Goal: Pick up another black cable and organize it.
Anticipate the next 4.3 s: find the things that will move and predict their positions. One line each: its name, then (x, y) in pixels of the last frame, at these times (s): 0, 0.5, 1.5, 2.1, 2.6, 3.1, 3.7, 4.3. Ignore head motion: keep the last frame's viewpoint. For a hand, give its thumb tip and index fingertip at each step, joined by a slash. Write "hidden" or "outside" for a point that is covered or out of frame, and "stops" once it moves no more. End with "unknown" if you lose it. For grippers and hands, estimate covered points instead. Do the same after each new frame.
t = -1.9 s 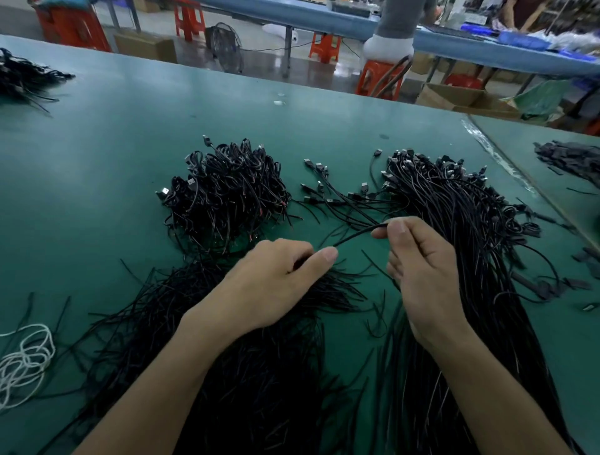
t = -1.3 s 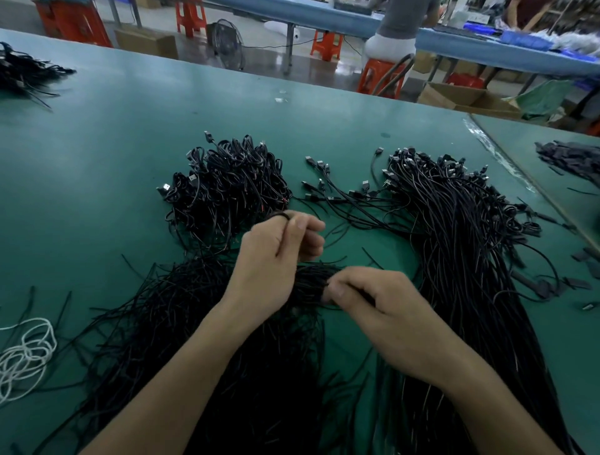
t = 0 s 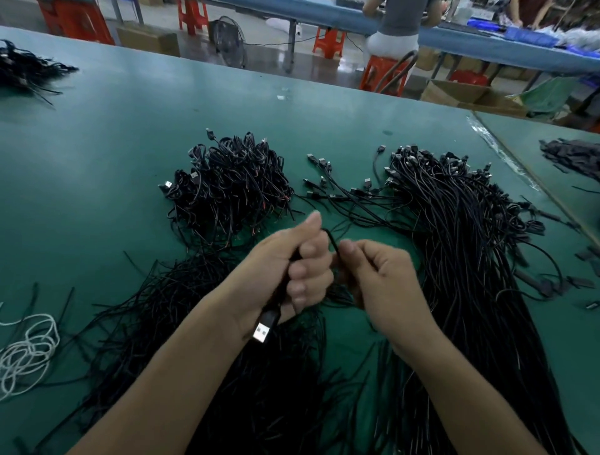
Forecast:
black USB cable: (292, 263) (321, 283) (302, 257) (285, 253) (291, 245) (315, 260) (303, 290) (328, 288)
black twist tie: hidden hidden hidden hidden (364, 275) (326, 251) (302, 258) (333, 282)
left hand: (322, 212)/(312, 252) (334, 240)/(341, 293) (309, 209)/(317, 268) (281, 202)/(299, 253) (289, 205)/(294, 257) (319, 233)/(345, 237) (321, 229)/(311, 284) (355, 294)/(361, 319)
right hand: (341, 242)/(331, 271) (330, 267)/(332, 273) (353, 240)/(350, 268) (341, 290)/(345, 292) (369, 271)/(369, 281) (333, 253)/(327, 264) (329, 278)/(323, 276) (329, 271)/(332, 273)

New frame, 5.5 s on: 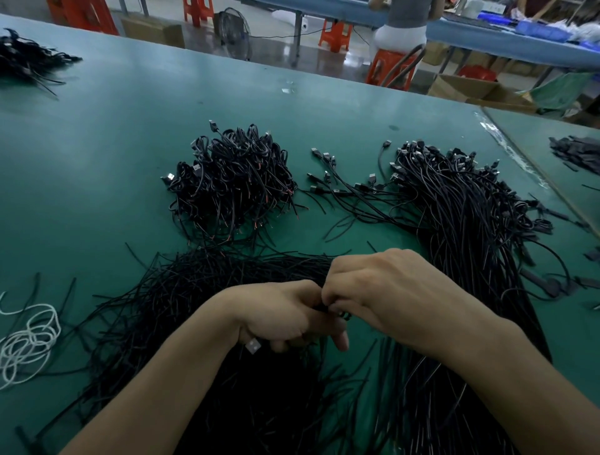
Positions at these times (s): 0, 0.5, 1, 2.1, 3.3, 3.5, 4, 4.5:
black USB cable: (323, 308) (323, 272) (339, 239) (347, 261) (335, 252) (343, 261) (249, 144) (250, 133)
black twist tie: hidden (341, 250) (345, 242) (361, 246) (351, 265) hidden hidden hidden
left hand: (346, 320)/(341, 345) (346, 261)/(354, 253) (343, 242)/(343, 223) (337, 274)/(360, 243) (351, 267)/(360, 255) (349, 268)/(352, 254) (271, 150)/(261, 147) (255, 140)/(237, 114)
right hand: (322, 292)/(317, 298) (349, 241)/(351, 243) (350, 237)/(344, 237) (365, 232)/(361, 237) (340, 264)/(331, 267) (347, 263)/(340, 272) (396, 263)/(391, 260) (405, 265)/(409, 270)

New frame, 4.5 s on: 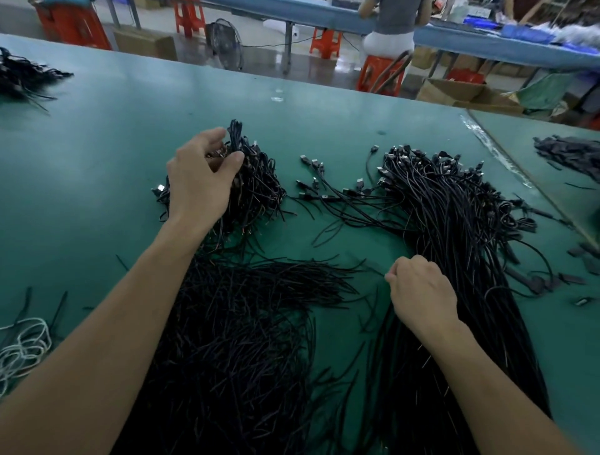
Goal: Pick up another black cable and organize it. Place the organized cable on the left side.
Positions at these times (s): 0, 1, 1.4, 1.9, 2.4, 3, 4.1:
black USB cable: hidden (416, 255) (354, 237) (355, 252) (327, 249) (335, 246) (313, 267)
left hand: (240, 151)/(222, 127) (303, 234)/(302, 233) (348, 271)/(359, 217) (349, 245)/(334, 258) (331, 228)/(313, 253) (308, 232)/(292, 256) (328, 232)/(324, 285)
right hand: (392, 268)/(397, 273) (421, 266)/(415, 275) (350, 244)/(344, 260) (379, 249)/(383, 277) (351, 237)/(326, 293) (378, 247)/(372, 253) (317, 268)/(323, 288)

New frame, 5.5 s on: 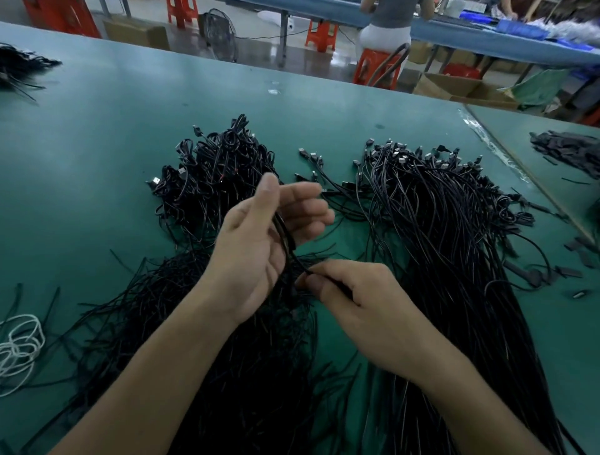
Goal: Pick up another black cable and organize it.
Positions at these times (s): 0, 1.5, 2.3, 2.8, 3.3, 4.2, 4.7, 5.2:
black USB cable: (285, 240) (279, 229) (277, 231) (320, 257) (298, 238) (315, 281) (317, 285) (331, 241)
black twist tie: hidden hidden (339, 282) (297, 229) (310, 249) (318, 273) (329, 256) (338, 240)
left hand: (277, 179)/(327, 202) (278, 196)/(277, 247) (275, 204)/(275, 236) (324, 219)/(368, 243) (283, 193)/(332, 223) (353, 311)/(342, 296) (338, 301)/(336, 307) (333, 247)/(340, 220)
right hand: (305, 276)/(298, 294) (332, 297)/(337, 294) (351, 296)/(333, 277) (326, 252)/(314, 230) (316, 254)/(315, 260) (320, 266)/(319, 273) (317, 271)/(315, 269) (344, 231)/(355, 235)

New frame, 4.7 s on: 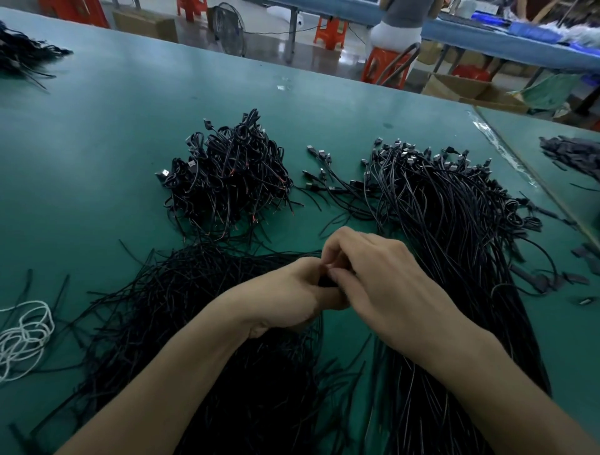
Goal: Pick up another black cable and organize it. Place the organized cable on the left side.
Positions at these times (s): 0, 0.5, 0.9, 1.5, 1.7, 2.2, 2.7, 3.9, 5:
black USB cable: (326, 281) (341, 237) (340, 235) (360, 263) (347, 248) (339, 238) (348, 247) hidden hidden
black USB cable: hidden hidden hidden hidden hidden hidden hidden (362, 201) (369, 229)
black twist tie: (339, 252) (348, 237) (343, 245) (350, 246) (352, 246) (337, 248) (348, 251) hidden hidden
left hand: (346, 298)/(346, 303) (343, 244)/(350, 217) (322, 222)/(345, 203) (368, 234)/(343, 290) (365, 252)/(340, 267) (337, 216)/(347, 222) (346, 253)/(354, 237) (313, 211)/(322, 164) (373, 239)/(340, 302)
right hand: (327, 267)/(325, 265) (354, 228)/(366, 232) (343, 244)/(372, 247) (361, 234)/(389, 239) (357, 237)/(389, 244) (338, 254)/(374, 260) (346, 258)/(342, 247) (365, 203)/(354, 212) (400, 200)/(384, 223)

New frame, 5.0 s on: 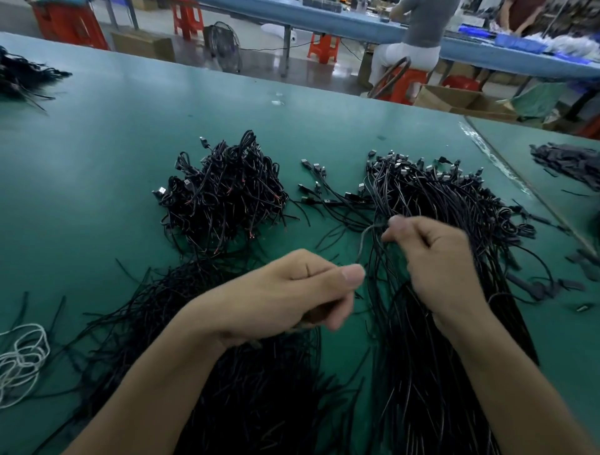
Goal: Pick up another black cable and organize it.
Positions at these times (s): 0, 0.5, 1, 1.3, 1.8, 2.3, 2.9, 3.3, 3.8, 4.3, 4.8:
black USB cable: (362, 246) (322, 265) (272, 266) (285, 266) (332, 274) (335, 283) (333, 256) (313, 277) (348, 285) (332, 293) (285, 262)
left hand: (365, 257)/(334, 322) (304, 218)/(324, 239) (241, 187)/(276, 197) (260, 198)/(289, 194) (347, 223)/(349, 295) (348, 245)/(354, 287) (324, 206)/(296, 265) (319, 212)/(351, 227) (356, 243)/(328, 309) (341, 234)/(375, 274) (278, 201)/(290, 258)
right hand: (392, 215)/(378, 238) (340, 267)/(338, 283) (340, 296)/(339, 307) (341, 304)/(346, 320) (366, 238)/(355, 262) (335, 287)/(338, 297) (347, 250)/(325, 259) (316, 297)/(322, 318) (348, 277)/(356, 282) (334, 257)/(342, 261) (344, 314)/(336, 299)

